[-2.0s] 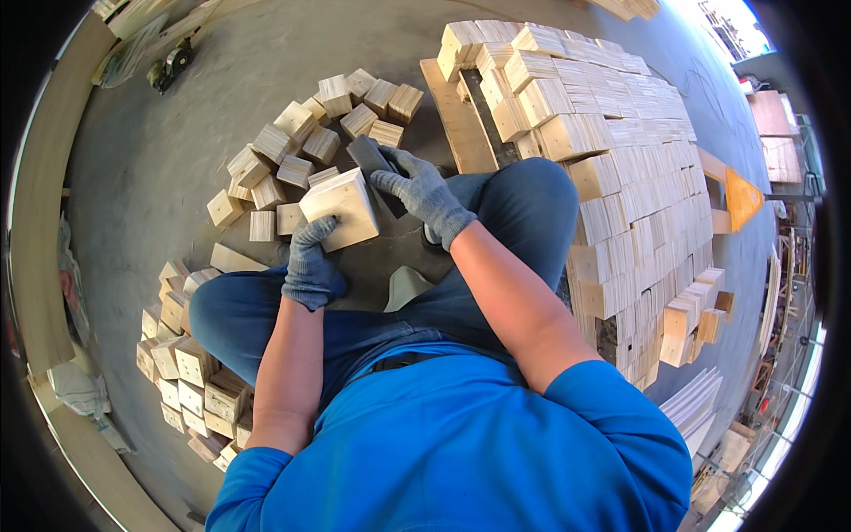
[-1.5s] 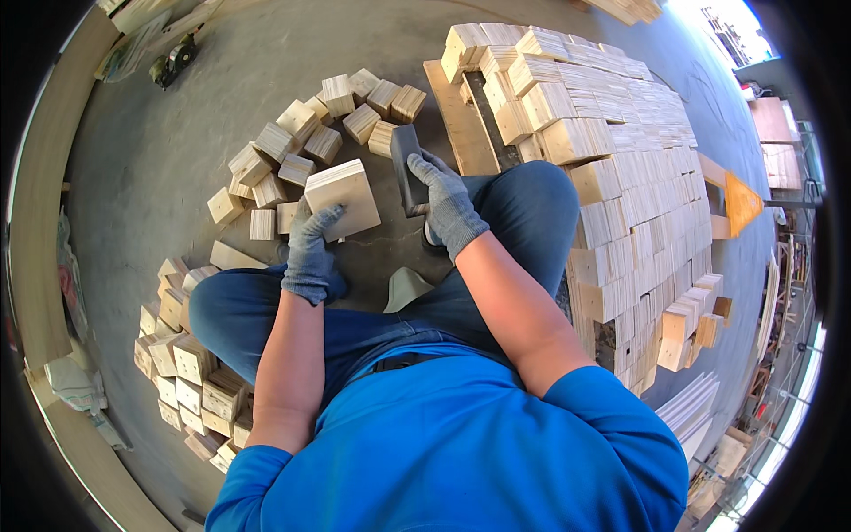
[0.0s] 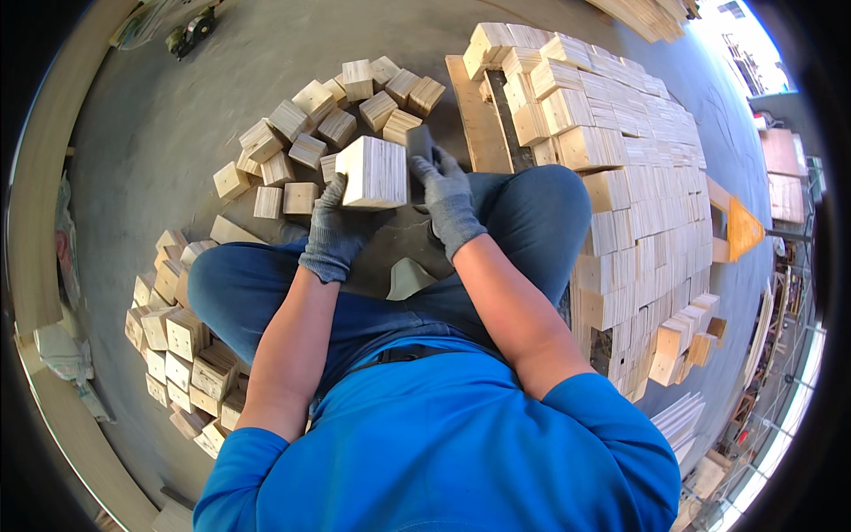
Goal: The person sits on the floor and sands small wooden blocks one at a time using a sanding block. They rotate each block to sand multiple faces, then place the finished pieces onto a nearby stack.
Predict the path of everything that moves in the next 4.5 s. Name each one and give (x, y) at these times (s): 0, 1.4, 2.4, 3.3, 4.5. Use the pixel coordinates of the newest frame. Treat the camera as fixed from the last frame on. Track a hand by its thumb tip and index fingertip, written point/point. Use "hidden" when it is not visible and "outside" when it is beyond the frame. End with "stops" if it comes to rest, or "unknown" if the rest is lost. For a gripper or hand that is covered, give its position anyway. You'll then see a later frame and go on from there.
black sanding block: (420, 153) (365, 168) (412, 136) (364, 193) (421, 170)
light plywood block: (372, 174) (343, 168) (373, 183) (355, 165) (347, 185)
left hand: (337, 172)/(372, 163) (323, 175)/(360, 169) (335, 175)/(368, 169) (325, 173)/(361, 166) (310, 173)/(347, 156)
right hand: (414, 160)/(423, 147) (367, 197)/(382, 151) (403, 155)/(426, 124) (369, 226)/(377, 174) (422, 178)/(424, 162)

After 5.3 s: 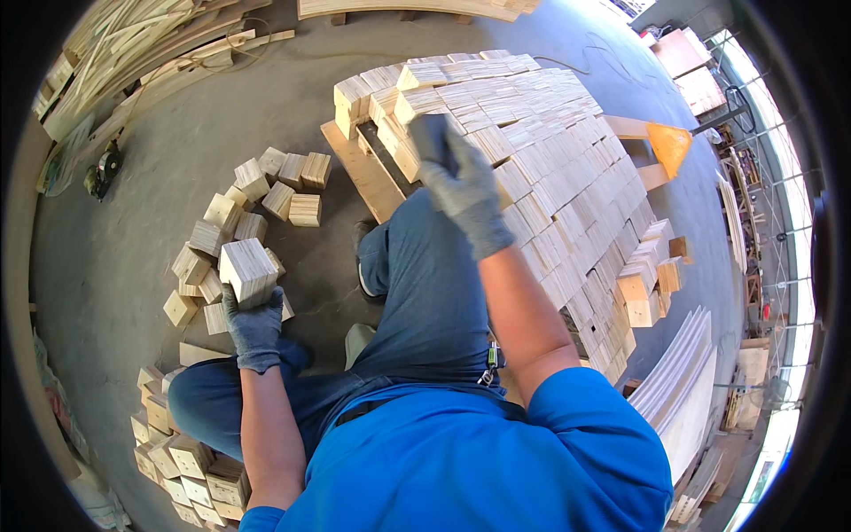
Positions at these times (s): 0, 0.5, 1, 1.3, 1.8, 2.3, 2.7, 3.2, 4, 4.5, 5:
black sanding block: (431, 141) (537, 226) (548, 241) stops
light plywood block: (249, 270) (250, 268) (254, 229) (294, 197) (507, 175) (629, 316) stops
left hand: (222, 287)/(243, 269) (226, 278)/(249, 263) (231, 244)/(257, 226) (274, 220)/(289, 199) (297, 191)/(305, 163) (275, 265)/(276, 266) (299, 286)/(295, 282) (302, 291)/(297, 286) (300, 298)/(294, 292) stops
right hand: (423, 167)/(450, 136) (526, 242)/(552, 218) (481, 203)/(508, 172) (343, 232)/(362, 176) (521, 205)/(535, 177) (625, 323)/(648, 305) (626, 327)/(647, 308) (623, 329)/(644, 306) (625, 334)/(650, 318) (625, 329)/(650, 315) (634, 319)/(663, 311)

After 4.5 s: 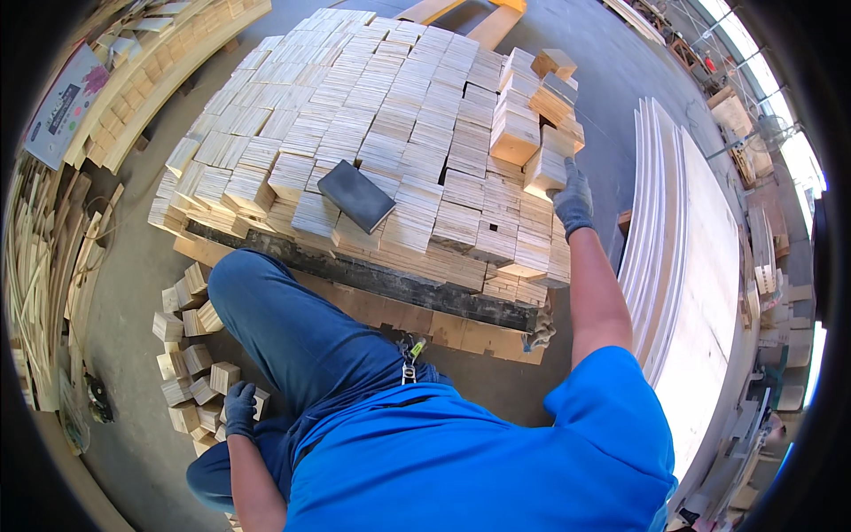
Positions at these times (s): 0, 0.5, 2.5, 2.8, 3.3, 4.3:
wooden block with a dark face: (555, 97) (555, 97) (546, 87) (500, 98) (481, 140) (519, 155)
left hand: (251, 385)/(247, 382) (249, 389)/(247, 386) (253, 380)/(254, 387) (254, 372)/(254, 376) (257, 373)/(258, 372) (262, 364)/(261, 360)
right hand: (551, 191)/(568, 157) (547, 177)/(577, 144) (545, 109)/(570, 75) (514, 126)/(528, 78) (492, 172)/(507, 115) (518, 140)/(541, 124)

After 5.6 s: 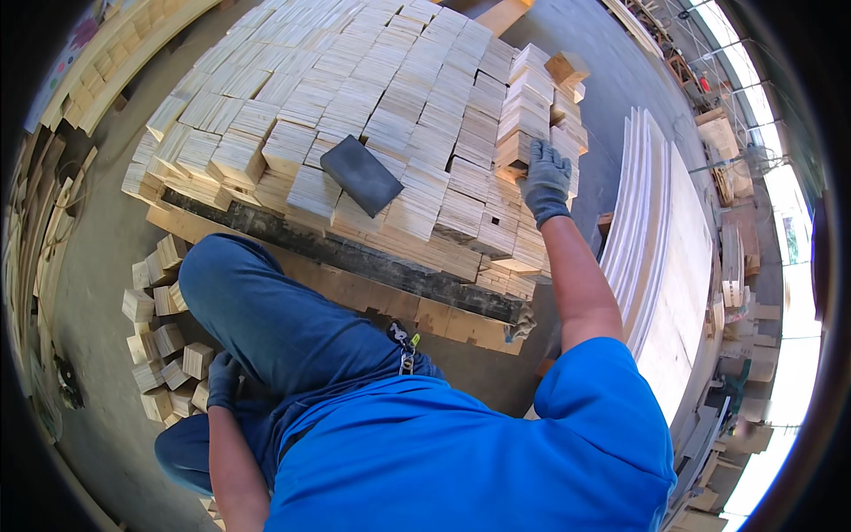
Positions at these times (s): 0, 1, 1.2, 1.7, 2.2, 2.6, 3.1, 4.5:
right hand: (521, 177)/(536, 141) (484, 215)/(502, 185) (474, 215)/(490, 186) (494, 186)/(523, 155) (487, 171)/(516, 143) (483, 169)/(514, 142) (483, 170)/(515, 140) (497, 176)/(526, 146)

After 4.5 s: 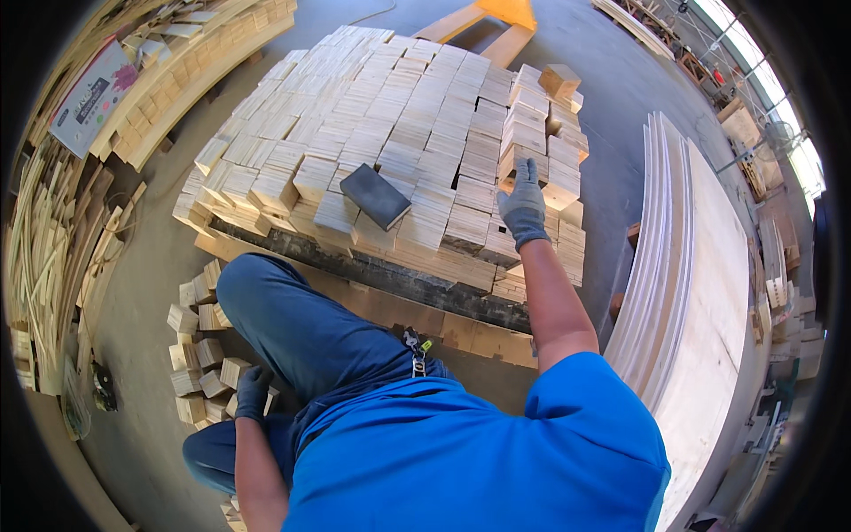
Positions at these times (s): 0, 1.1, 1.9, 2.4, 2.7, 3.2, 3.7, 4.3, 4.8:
left hand: (267, 373)/(264, 371) (266, 374)/(269, 380) (266, 373)/(268, 377) (265, 376)/(267, 379) (268, 376)/(269, 378) (266, 375)/(268, 376) (269, 375)/(269, 372) (276, 373)/(272, 374) (282, 387)/(273, 386)
right hand: (499, 189)/(521, 157) (542, 187)/(553, 176) (544, 185)/(553, 180) (544, 185)/(553, 180) (546, 185)/(555, 181) (543, 185)/(554, 181) (546, 187)/(554, 181) (466, 190)/(473, 169) (370, 195)/(378, 150)

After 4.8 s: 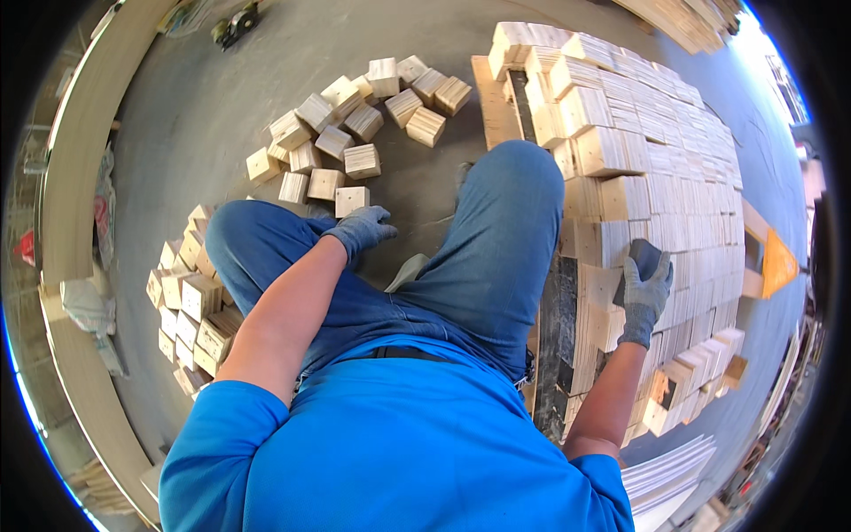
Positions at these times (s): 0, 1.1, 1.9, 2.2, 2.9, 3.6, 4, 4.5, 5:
black sanding block: (641, 263) (652, 283) (646, 268) (657, 255) (384, 144) (360, 164) (387, 113) (388, 109) (371, 129)
light plywood block: (362, 161) (365, 165) (367, 165) (370, 154) (353, 168) (356, 148) (379, 160) (380, 160) (366, 162)
left hand: (393, 234)/(384, 218) (364, 180)/(360, 150) (369, 167)/(352, 155) (356, 147)/(361, 143) (314, 163)/(354, 156) (333, 151)/(368, 139) (342, 154)/(374, 146) stops
right hand: (629, 262)/(668, 254) (641, 290)/(667, 276) (630, 270)/(662, 264) (644, 252)/(675, 250) (365, 161)/(401, 119) (357, 194)/(380, 134) (373, 135)/(405, 97) (382, 128)/(409, 98) (368, 152)/(390, 112)

